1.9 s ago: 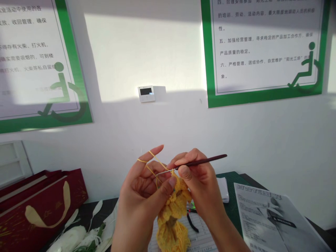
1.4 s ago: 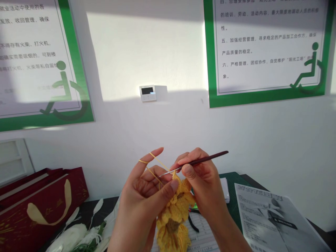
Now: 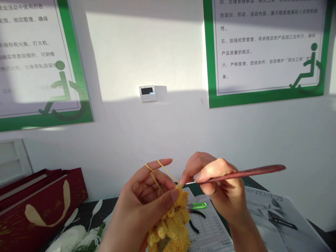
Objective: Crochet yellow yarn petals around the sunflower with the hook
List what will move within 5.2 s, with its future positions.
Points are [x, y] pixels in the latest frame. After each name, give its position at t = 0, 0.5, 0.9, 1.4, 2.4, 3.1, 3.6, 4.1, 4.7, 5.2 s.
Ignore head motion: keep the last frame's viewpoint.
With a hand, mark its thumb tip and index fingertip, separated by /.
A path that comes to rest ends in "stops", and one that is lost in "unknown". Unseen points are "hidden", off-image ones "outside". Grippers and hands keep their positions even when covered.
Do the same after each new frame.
crochet hook with dark red handle: [226, 177] [229, 190] [237, 205] [232, 199] [203, 186] [209, 162] [209, 165] [212, 167] [201, 215] [215, 184]
yellow crocheted sunflower: [169, 224] [169, 221] [173, 220] [176, 217] [171, 215] [161, 220] [158, 222] [159, 225] [164, 213] [163, 213]
left hand: [186, 184]/[171, 161] [181, 182]/[164, 161] [182, 181]/[160, 160] [174, 176]/[163, 156] [179, 173]/[159, 150] [177, 178]/[160, 154] [178, 184]/[166, 160] [178, 184]/[168, 163] [171, 175]/[154, 151] [171, 174]/[148, 147]
right hand: [201, 185]/[197, 186] [194, 192]/[189, 199] [196, 202]/[192, 194] [194, 189]/[192, 195] [182, 183]/[187, 185] [193, 166]/[191, 172] [194, 164]/[195, 177] [196, 165]/[198, 180] [177, 183]/[176, 198] [188, 181]/[184, 181]

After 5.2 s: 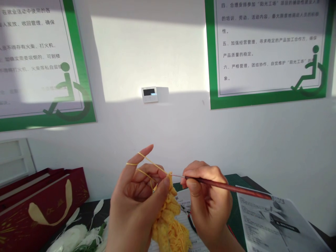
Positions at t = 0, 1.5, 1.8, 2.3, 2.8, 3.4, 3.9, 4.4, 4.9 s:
crochet hook with dark red handle: [216, 184] [204, 167] [194, 165] [193, 164] [194, 161] [199, 165] [193, 168] [199, 159] [214, 172]
yellow crocheted sunflower: [166, 211] [168, 227] [160, 230] [167, 212] [164, 214] [164, 216] [169, 228] [166, 214] [165, 215]
left hand: [174, 174]/[151, 147] [180, 191]/[176, 157] [178, 198]/[175, 177] [181, 183]/[169, 160] [181, 185]/[171, 166] [180, 185]/[169, 163] [182, 187]/[175, 160] [181, 185]/[175, 168] [181, 183]/[174, 168]
right hand: [189, 181]/[186, 181] [198, 169]/[193, 173] [193, 156]/[190, 170] [183, 166]/[181, 171] [187, 162]/[184, 168] [185, 169]/[185, 170] [184, 171]/[184, 174] [196, 162]/[191, 165] [193, 176]/[190, 181]

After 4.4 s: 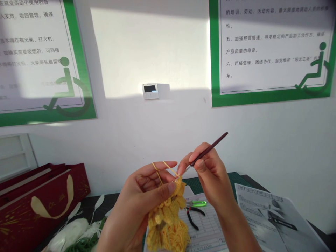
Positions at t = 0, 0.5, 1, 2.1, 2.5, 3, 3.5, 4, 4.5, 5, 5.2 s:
crochet hook with dark red handle: [201, 156] [216, 169] [212, 195] [186, 160] [190, 198] [212, 161] [191, 163] [191, 161] [207, 161] [200, 157] [202, 160]
yellow crocheted sunflower: [166, 210] [165, 211] [173, 214] [166, 205] [169, 205] [168, 221] [164, 206] [167, 201] [178, 178] [178, 181] [177, 188]
left hand: [182, 182]/[176, 164] [182, 180]/[175, 165] [182, 180]/[171, 155] [181, 176]/[171, 163] [183, 173]/[170, 157] [186, 192]/[182, 172] [180, 181]/[166, 164] [177, 173]/[158, 144] [192, 170]/[165, 145] [188, 167]/[163, 144] [186, 172]/[159, 144]
right hand: [198, 159]/[193, 162] [195, 173]/[192, 178] [182, 181]/[180, 190] [182, 155]/[184, 165] [184, 174]/[179, 181] [207, 162]/[203, 166] [179, 164]/[183, 170] [175, 163]/[176, 166] [194, 155]/[195, 158] [191, 154]/[192, 158] [188, 161]/[188, 163]

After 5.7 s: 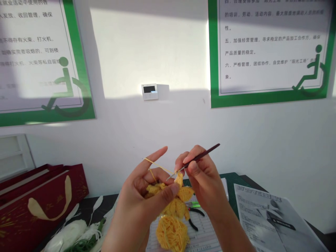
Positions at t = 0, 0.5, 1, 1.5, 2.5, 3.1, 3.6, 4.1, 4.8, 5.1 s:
crochet hook with dark red handle: [193, 161] [199, 158] [200, 158] [208, 160] [201, 187] [198, 154] [199, 198] [204, 157] [216, 199] [208, 157]
yellow crocheted sunflower: [172, 196] [166, 195] [166, 194] [166, 195] [171, 192] [167, 189] [173, 192] [175, 205] [179, 203] [175, 208]
left hand: [182, 178]/[165, 149] [178, 179]/[168, 159] [178, 180]/[167, 161] [177, 181]/[172, 178] [177, 168]/[160, 149] [177, 170]/[165, 153] [181, 173]/[174, 161] [182, 184]/[175, 166] [186, 184]/[181, 162] [182, 189]/[178, 169]
right hand: [190, 160]/[188, 165] [194, 161]/[192, 163] [195, 163]/[192, 164] [198, 167]/[195, 169] [182, 175]/[182, 179] [192, 151]/[190, 163] [181, 175]/[180, 184] [202, 155]/[198, 163] [190, 180]/[187, 183] [204, 156]/[201, 164]

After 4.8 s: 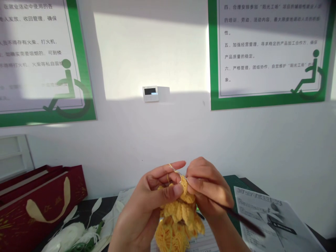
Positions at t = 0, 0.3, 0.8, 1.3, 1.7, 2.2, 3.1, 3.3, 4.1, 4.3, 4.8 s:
crochet hook with dark red handle: [216, 202] [208, 160] [192, 168] [190, 165] [197, 160] [211, 164] [195, 200] [213, 191] [196, 205] [210, 170] [195, 169]
yellow crocheted sunflower: [180, 206] [176, 210] [169, 194] [175, 199] [172, 198] [171, 197] [168, 189] [166, 187] [170, 191] [177, 206] [169, 194]
left hand: [187, 186]/[182, 164] [183, 191]/[179, 171] [180, 177]/[170, 158] [180, 178]/[174, 160] [182, 182]/[175, 170] [182, 184]/[176, 175] [178, 171]/[169, 156] [174, 170]/[164, 156] [182, 175]/[173, 158] [184, 186]/[180, 169] [179, 176]/[171, 163]
right hand: [190, 182]/[188, 185] [205, 159]/[202, 167] [176, 169]/[180, 172] [182, 166]/[185, 168] [193, 163]/[190, 166] [199, 171]/[195, 173] [181, 176]/[177, 180] [186, 175]/[180, 177] [184, 175]/[180, 187] [195, 174]/[193, 175] [181, 167]/[188, 171]

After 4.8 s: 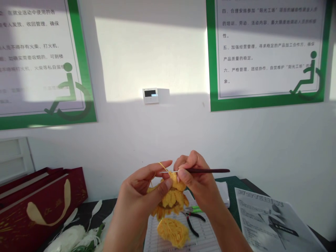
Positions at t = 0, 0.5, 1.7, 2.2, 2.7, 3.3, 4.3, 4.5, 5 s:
crochet hook with dark red handle: [194, 171] [211, 169] [206, 192] [196, 161] [206, 164] [201, 189] [197, 201] [204, 207] [203, 161]
yellow crocheted sunflower: [169, 196] [180, 212] [174, 191] [168, 196] [166, 199] [169, 193] [172, 199] [175, 199] [169, 223]
ball of yellow yarn: [173, 232] [175, 234] [173, 233] [174, 234] [174, 234] [174, 234] [179, 240] [178, 240] [182, 244]
left hand: [178, 177]/[170, 165] [184, 192]/[181, 167] [182, 178]/[174, 162] [181, 182]/[174, 165] [179, 183]/[172, 171] [181, 176]/[170, 160] [181, 176]/[170, 159] [185, 181]/[178, 167] [182, 196]/[181, 181]
right hand: [180, 169]/[188, 173] [198, 172]/[198, 174] [186, 176]/[188, 176] [190, 163]/[189, 163] [196, 169]/[194, 169] [181, 180]/[182, 187] [179, 177]/[178, 186] [187, 178]/[183, 189] [199, 163]/[197, 171]

